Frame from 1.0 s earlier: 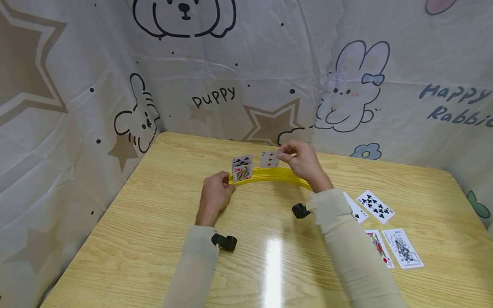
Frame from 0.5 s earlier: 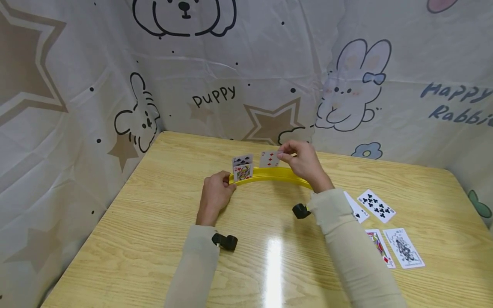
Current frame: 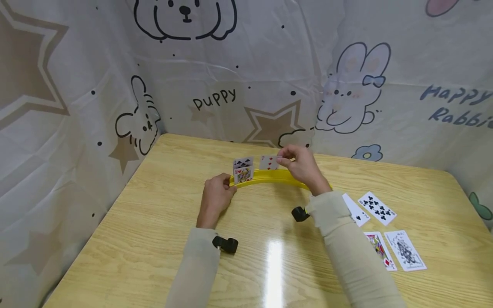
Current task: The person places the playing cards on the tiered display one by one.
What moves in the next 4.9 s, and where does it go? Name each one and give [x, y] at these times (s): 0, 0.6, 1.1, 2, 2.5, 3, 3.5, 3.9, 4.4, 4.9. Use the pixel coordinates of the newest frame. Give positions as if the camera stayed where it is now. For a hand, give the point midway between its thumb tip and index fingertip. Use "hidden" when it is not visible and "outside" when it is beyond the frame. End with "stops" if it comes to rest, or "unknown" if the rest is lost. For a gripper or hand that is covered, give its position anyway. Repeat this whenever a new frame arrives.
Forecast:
right hand: [276, 158] [280, 161] [292, 168] [311, 187] [316, 196] [322, 204] [327, 213] [332, 219] [342, 228] [345, 236]

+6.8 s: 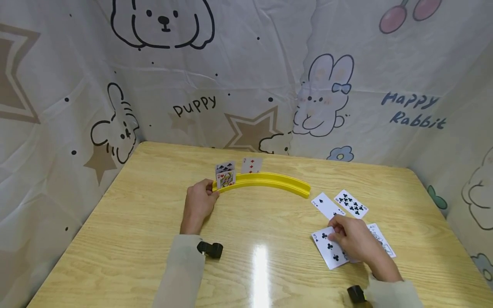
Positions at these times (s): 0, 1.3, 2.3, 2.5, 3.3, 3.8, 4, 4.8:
three of clubs card: [330, 247] [308, 219] [293, 200] [289, 198] [279, 191] [271, 186] [269, 184] [261, 179]
right hand: [325, 230] [314, 210] [300, 194] [296, 193] [286, 186] [279, 182] [277, 180] [267, 176]

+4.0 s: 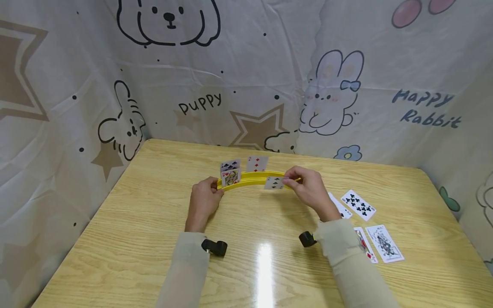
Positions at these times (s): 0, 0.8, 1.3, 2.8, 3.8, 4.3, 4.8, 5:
three of clubs card: [274, 183] [266, 179] [262, 175] [256, 175] stops
right hand: [282, 179] [273, 175] [269, 171] [264, 172] [277, 172] [293, 178] [304, 180] [308, 181]

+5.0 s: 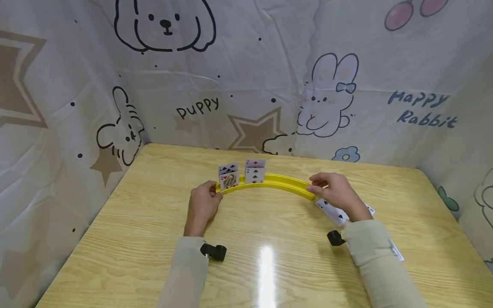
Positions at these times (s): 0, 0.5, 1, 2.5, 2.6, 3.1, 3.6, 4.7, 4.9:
two of spades card: [332, 213] [332, 213] [332, 213] [332, 211] [332, 211] [332, 212] [335, 213] [320, 202] [316, 198]
right hand: [306, 183] [314, 187] [319, 191] [322, 197] [322, 197] [323, 198] [326, 198] [321, 189] [319, 186]

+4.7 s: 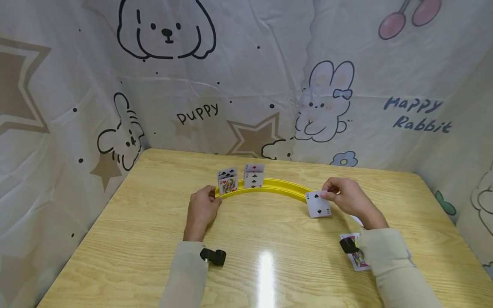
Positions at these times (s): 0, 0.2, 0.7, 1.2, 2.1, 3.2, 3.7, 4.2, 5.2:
two of spades card: [318, 204] [314, 201] [307, 195] [300, 187] [289, 179] [281, 171] stops
right hand: [320, 193] [317, 190] [310, 186] [305, 179] [295, 173] [287, 166] [286, 166] [286, 168] [298, 177]

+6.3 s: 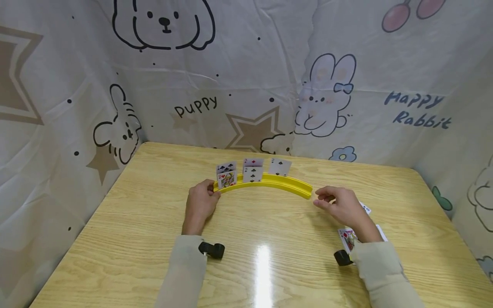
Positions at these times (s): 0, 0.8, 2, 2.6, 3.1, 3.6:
right hand: [312, 196] [323, 210] [346, 223] [348, 229] stops

